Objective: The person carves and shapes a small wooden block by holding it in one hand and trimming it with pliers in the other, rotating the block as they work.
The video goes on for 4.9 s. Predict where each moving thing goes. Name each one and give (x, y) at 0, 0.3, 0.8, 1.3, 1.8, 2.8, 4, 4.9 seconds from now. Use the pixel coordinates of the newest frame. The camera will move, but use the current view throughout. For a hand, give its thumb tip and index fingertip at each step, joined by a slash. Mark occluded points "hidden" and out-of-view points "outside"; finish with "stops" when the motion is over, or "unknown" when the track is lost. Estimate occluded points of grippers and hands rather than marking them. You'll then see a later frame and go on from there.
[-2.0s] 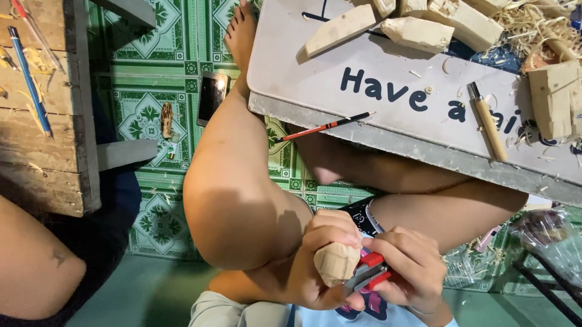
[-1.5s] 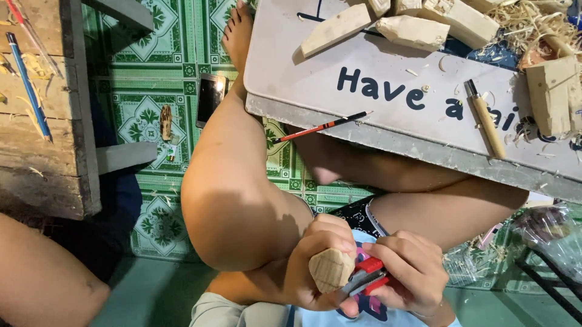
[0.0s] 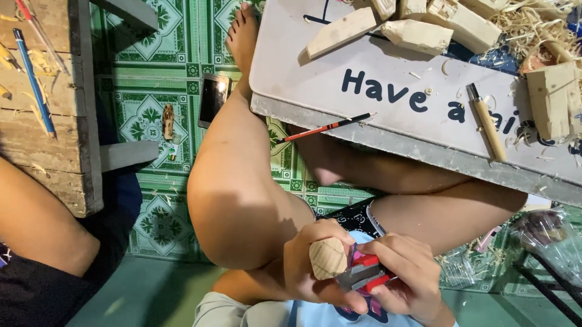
small wooden block with pencil marks: (328, 258) (327, 252) (323, 255) (325, 252) (327, 254) (323, 266) (337, 269) (353, 262)
red utility knife: (366, 272) (363, 266) (359, 270) (367, 269) (364, 270) (361, 282) (428, 258) (442, 291)
left hand: (362, 311)/(346, 239) (357, 297)/(339, 236) (352, 304)/(340, 252) (365, 318)/(339, 237) (363, 302)/(341, 241) (360, 322)/(343, 252) (319, 243)/(363, 255) (363, 296)/(392, 242)
right hand: (367, 283)/(366, 249) (359, 277)/(364, 244) (355, 281)/(359, 248) (367, 279)/(369, 244) (360, 283)/(362, 247) (360, 293)/(361, 258) (426, 264)/(417, 235) (439, 307)/(458, 265)

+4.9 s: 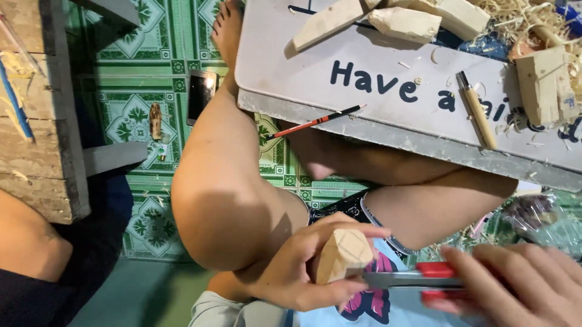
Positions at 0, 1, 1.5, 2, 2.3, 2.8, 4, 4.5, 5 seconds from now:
small wooden block with pencil marks: (343, 257) (360, 261) (366, 266) (352, 247) (354, 238) (353, 242) (346, 234) (360, 242) (345, 245)
red utility knife: (435, 281) (440, 299) (440, 299) (418, 275) (418, 261) (456, 249) (404, 250) (487, 173) (414, 263)
left hand: (353, 291)/(381, 235) (369, 308)/(384, 238) (368, 295)/(382, 239) (366, 264)/(362, 219) (371, 263)/(364, 214) (364, 263)/(373, 218) (351, 254)/(354, 202) (373, 262)/(379, 211) (353, 271)/(363, 212)
right hand: (431, 296)/(450, 254) (437, 310)/(447, 267) (445, 306)/(449, 268) (425, 297)/(430, 257) (421, 274)/(435, 241) (442, 266)/(469, 214) (395, 254)/(414, 227) (472, 176)/(497, 151) (404, 275)/(427, 235)

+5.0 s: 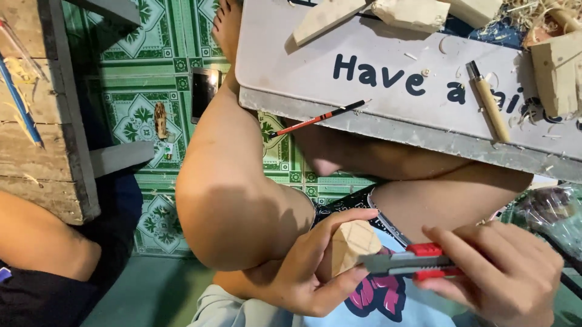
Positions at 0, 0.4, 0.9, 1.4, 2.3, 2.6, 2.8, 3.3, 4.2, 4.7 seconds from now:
small wooden block with pencil marks: (351, 246) (353, 236) (350, 236) (340, 253) (351, 247) (353, 253) (352, 245) (388, 276) (362, 232) (362, 233)
red utility knife: (423, 263) (475, 242) (429, 212) (407, 217) (414, 282) (408, 273) (411, 262) (545, 203) (409, 246) (407, 238)
left hand: (359, 272)/(369, 212) (347, 263)/(354, 200) (358, 272)/(348, 208) (318, 253)/(355, 213) (334, 256)/(365, 217) (330, 258)/(368, 219) (330, 249)/(364, 214) (368, 272)/(399, 245) (343, 236)/(366, 202) (341, 239)/(365, 202)
right hand: (412, 275)/(436, 234) (454, 247)/(478, 208) (445, 223)/(406, 199) (417, 222)/(388, 205) (406, 300)/(416, 251) (407, 285)/(413, 247) (407, 271)/(416, 239) (553, 181)/(551, 169) (402, 249)/(411, 216) (401, 236)/(409, 207)

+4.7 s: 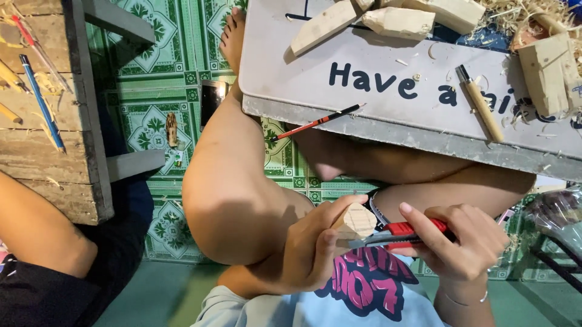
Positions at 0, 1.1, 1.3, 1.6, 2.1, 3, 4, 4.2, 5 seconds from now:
small wooden block with pencil marks: (355, 224) (350, 219) (346, 212) (358, 223) (372, 248) (357, 242) (376, 132) (373, 134) (373, 129)
red utility knife: (403, 234) (398, 227) (381, 223) (394, 228) (499, 234) (420, 231) (380, 191) (378, 175) (371, 166)
left hand: (333, 229)/(358, 197) (332, 228)/(346, 193) (329, 226)/(341, 186) (339, 230)/(361, 193) (351, 245)/(380, 219) (345, 254)/(359, 213) (365, 150)/(377, 118) (365, 149)/(370, 117) (364, 142)/(371, 110)
right hand: (397, 232)/(405, 205) (384, 224)/(400, 193) (366, 229)/(383, 189) (381, 225)/(403, 195) (487, 245)/(493, 204) (411, 238)/(416, 205) (370, 207)/(374, 185) (369, 190)/(377, 167) (370, 181)/(363, 164)

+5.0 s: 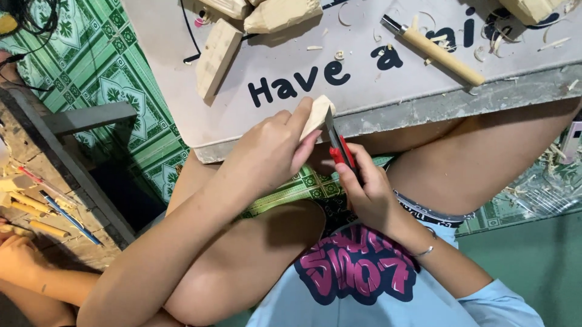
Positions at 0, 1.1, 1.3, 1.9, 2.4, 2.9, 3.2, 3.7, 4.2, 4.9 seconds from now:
red utility knife: (340, 150) (333, 151) (338, 146) (334, 157) (335, 159) (336, 161) (334, 156) (339, 157) (335, 155) (345, 146)
left hand: (311, 133)/(306, 96) (317, 137)/(303, 105) (314, 137)/(304, 105) (316, 135)/(303, 110) (316, 138)/(304, 108) (316, 138)/(302, 112) (314, 139)/(300, 114) (321, 145)/(301, 129) (321, 137)/(304, 114) (317, 129)/(305, 112)
right hand: (341, 167)/(332, 149) (334, 167)/(325, 165) (340, 158)/(322, 143) (337, 166)/(327, 174) (339, 171)/(325, 170) (340, 166)/(333, 181) (338, 164)/(319, 161) (344, 162)/(322, 151) (341, 164)/(325, 167) (348, 160)/(337, 158)

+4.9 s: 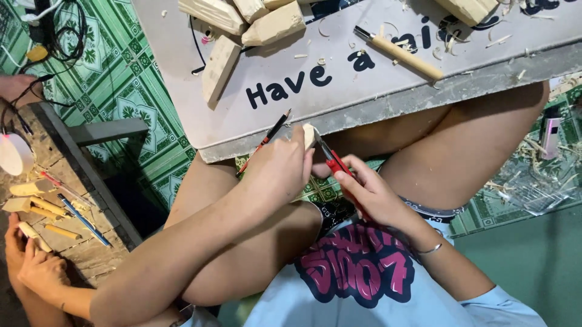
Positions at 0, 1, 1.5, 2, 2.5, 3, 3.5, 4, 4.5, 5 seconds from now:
small wooden block with pencil marks: (309, 136) (306, 137) (305, 137) (305, 136) (305, 135) (305, 137) (300, 136) (302, 154) (314, 177) (311, 185)
red utility knife: (336, 163) (331, 161) (326, 165) (331, 160) (323, 168) (325, 166) (321, 155) (389, 161) (354, 202) (356, 203)
left hand: (307, 151)/(296, 136) (305, 153)/(292, 128) (303, 153)/(293, 132) (301, 153)/(289, 128) (302, 151)/(290, 127) (302, 154)/(293, 128) (298, 153)/(285, 125) (283, 182)/(306, 128) (319, 235)/(318, 148) (323, 227)/(327, 159)
right hand: (339, 176)/(331, 175) (333, 175)/(321, 168) (329, 177)/(314, 169) (335, 173)/(323, 173) (327, 180)/(311, 168) (330, 177)/(311, 170) (325, 169)/(318, 173) (380, 179)/(381, 150) (351, 213)/(361, 175) (354, 214)/(366, 176)

